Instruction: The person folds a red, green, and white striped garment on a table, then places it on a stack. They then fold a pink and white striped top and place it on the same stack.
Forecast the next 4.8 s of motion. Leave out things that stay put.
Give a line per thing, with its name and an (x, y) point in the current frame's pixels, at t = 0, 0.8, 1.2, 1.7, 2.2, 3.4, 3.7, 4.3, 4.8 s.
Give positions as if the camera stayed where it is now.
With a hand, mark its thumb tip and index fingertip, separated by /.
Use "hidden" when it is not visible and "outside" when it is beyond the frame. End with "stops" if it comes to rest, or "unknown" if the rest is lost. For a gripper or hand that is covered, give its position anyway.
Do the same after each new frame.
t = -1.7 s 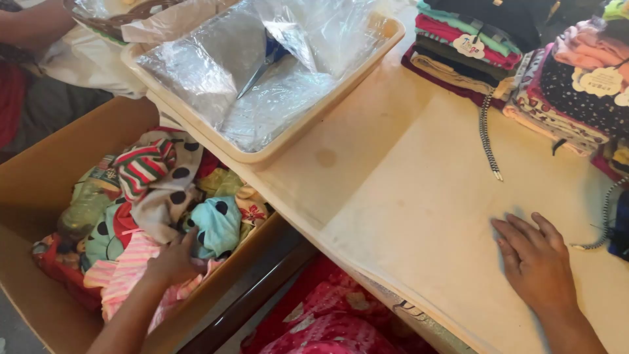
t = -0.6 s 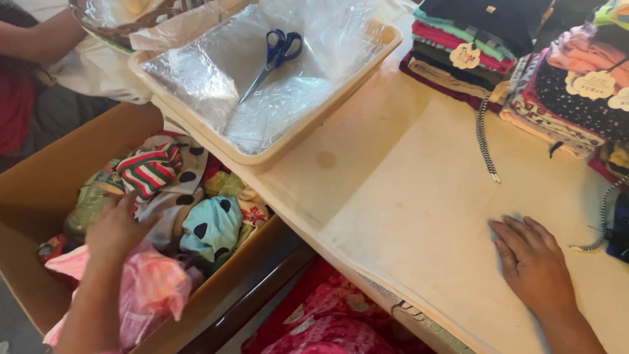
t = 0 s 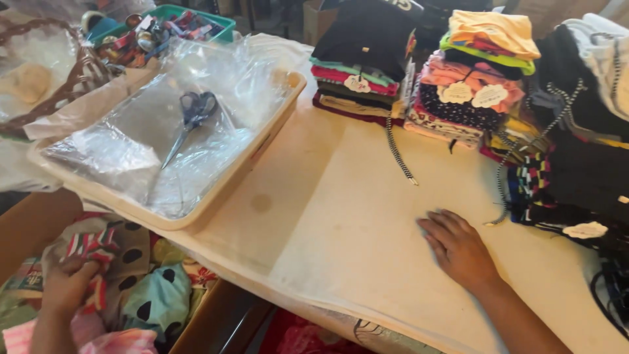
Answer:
red, green and white striped garment: (90, 258) (105, 255) (374, 250) (384, 227) (430, 207) (391, 212) (390, 212) (426, 132) (398, 177)
left hand: (98, 265)/(93, 267) (137, 188)/(146, 151) (507, 143)/(543, 112) (535, 153)/(530, 124) (439, 123)/(466, 73) (285, 224)/(301, 223) (274, 235)/(295, 232) (308, 67)/(311, 57) (285, 173)/(283, 160)
right hand: (428, 238)/(422, 221) (429, 236)/(425, 220) (465, 263)/(451, 195) (496, 200)/(489, 155) (480, 224)/(472, 186) (489, 292)/(480, 247) (506, 301)/(494, 279) (620, 155)/(613, 130) (577, 254)/(572, 236)

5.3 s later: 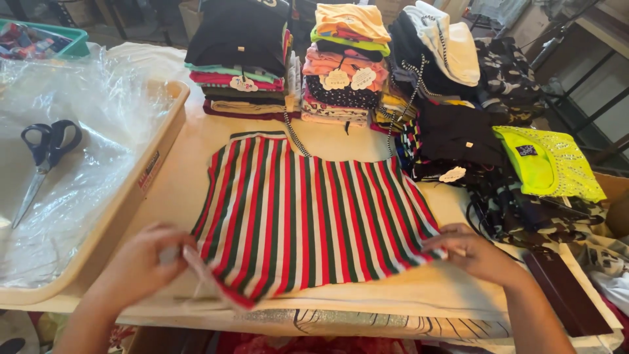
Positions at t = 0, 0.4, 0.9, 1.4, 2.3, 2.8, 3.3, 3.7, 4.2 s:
red, green and white striped garment: (310, 218) (308, 193) (311, 197) (315, 208) stops
left hand: (185, 258)/(190, 243) (206, 192)/(190, 180) (210, 205)/(204, 180) (216, 227)/(204, 197) (196, 225)/(181, 224) (223, 239)/(216, 216) (262, 245)/(258, 219) (228, 170)/(215, 158) (214, 150)/(210, 127)
right hand: (443, 262)/(421, 249) (422, 209)/(418, 214) (424, 202)/(421, 206) (429, 236)/(430, 219) (395, 224)/(396, 200) (379, 242)/(378, 204) (410, 240)/(408, 213) (412, 202)/(421, 196) (412, 188)/(411, 182)

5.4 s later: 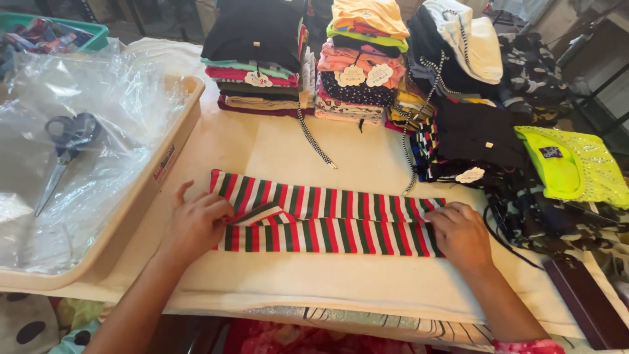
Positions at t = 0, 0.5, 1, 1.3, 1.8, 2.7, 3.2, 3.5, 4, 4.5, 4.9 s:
red, green and white striped garment: (326, 218) (328, 221) (331, 220) (323, 221) (335, 218) (307, 216) (290, 214) (286, 214) (289, 216) (287, 217) (322, 213)
left hand: (220, 218)/(227, 217) (223, 236)/(231, 225) (261, 243)/(257, 228) (265, 232)/(257, 223) (272, 226)/(241, 176) (356, 187)/(365, 187) (343, 202)/(328, 172) (328, 205)/(309, 164) (343, 249)/(326, 185) (344, 250)/(324, 184) (356, 243)/(338, 181)
right hand: (437, 225)/(428, 216) (424, 228)/(420, 211) (416, 230)/(417, 208) (417, 229)/(418, 206) (438, 212)/(456, 205) (395, 193)/(401, 168) (367, 191)/(367, 170) (343, 219)/(346, 189) (375, 197)/(386, 195) (370, 201)/(363, 201) (397, 190)/(393, 185)

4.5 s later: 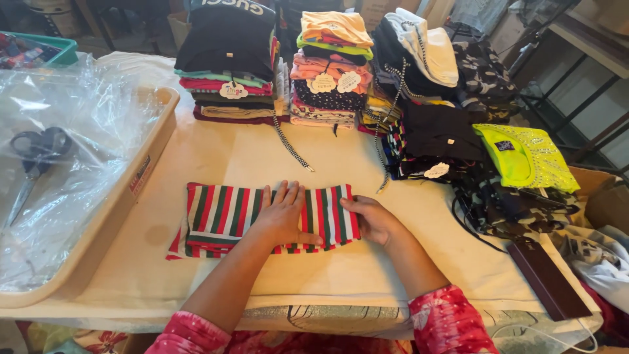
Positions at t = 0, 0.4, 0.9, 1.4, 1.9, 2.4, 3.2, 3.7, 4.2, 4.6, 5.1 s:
red, green and white striped garment: (265, 219) (299, 213) (300, 214) (335, 211) (344, 210) (338, 208) (303, 212) (303, 215) (303, 204) (302, 195) (317, 200)
left hand: (322, 247)/(300, 185) (333, 238)/(313, 181) (333, 228)/(312, 185) (303, 182)/(298, 177) (299, 181)/(295, 176) (290, 170)/(296, 175) (276, 182)/(257, 148) (285, 179)/(285, 164) (324, 247)/(319, 188) (298, 187)/(306, 181) (299, 185)/(305, 179)
right hand: (344, 198)/(338, 200) (369, 187)/(365, 183) (369, 190)/(366, 186) (399, 178)/(392, 169) (413, 184)/(405, 176) (379, 177)/(372, 160) (333, 188)/(335, 176) (323, 201)/(337, 199) (329, 195)/(339, 177) (349, 174)/(338, 168) (336, 185)/(330, 181)

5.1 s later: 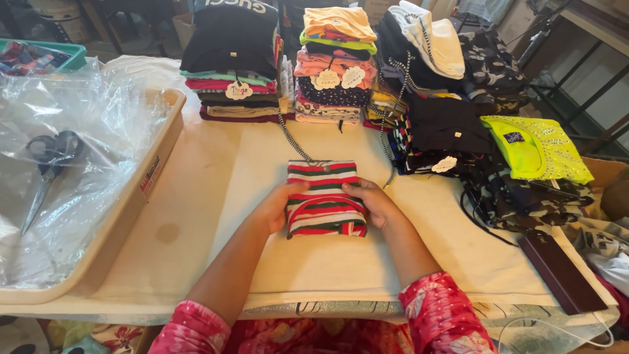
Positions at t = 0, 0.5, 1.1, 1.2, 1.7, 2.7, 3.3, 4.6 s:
red, green and white striped garment: (324, 199) (323, 191) (314, 191) (314, 191) (318, 195) (331, 187) (336, 185) (522, 129)
left hand: (306, 184)/(312, 178) (303, 187)/(288, 170) (304, 191)/(283, 177) (303, 194)/(278, 183) (308, 189)/(316, 184) (314, 193)/(286, 165) (317, 196)/(287, 164) (295, 193)/(285, 180)
right hand: (343, 183)/(337, 179) (354, 182)/(361, 173) (327, 198)/(336, 171) (327, 194)/(340, 170) (336, 192)/(347, 185) (350, 182)/(345, 171) (351, 186)/(348, 171) (528, 140)/(531, 128)

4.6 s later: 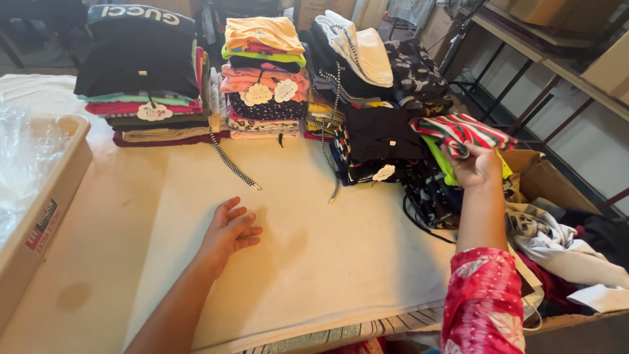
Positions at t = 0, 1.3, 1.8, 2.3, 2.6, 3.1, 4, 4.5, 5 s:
red, green and white striped garment: (464, 134) (455, 139) (455, 142) (436, 148) stops
left hand: (250, 214)/(238, 200) (248, 213)/(240, 199) (251, 217)/(251, 207) (257, 214)/(254, 203) (242, 228)/(240, 210) outside outside outside unknown
right hand: (469, 139)/(470, 127) (489, 119)/(507, 109) (429, 121)/(452, 114) (433, 102)/(462, 85) (317, 167)/(323, 144) (264, 227)/(260, 205) stops

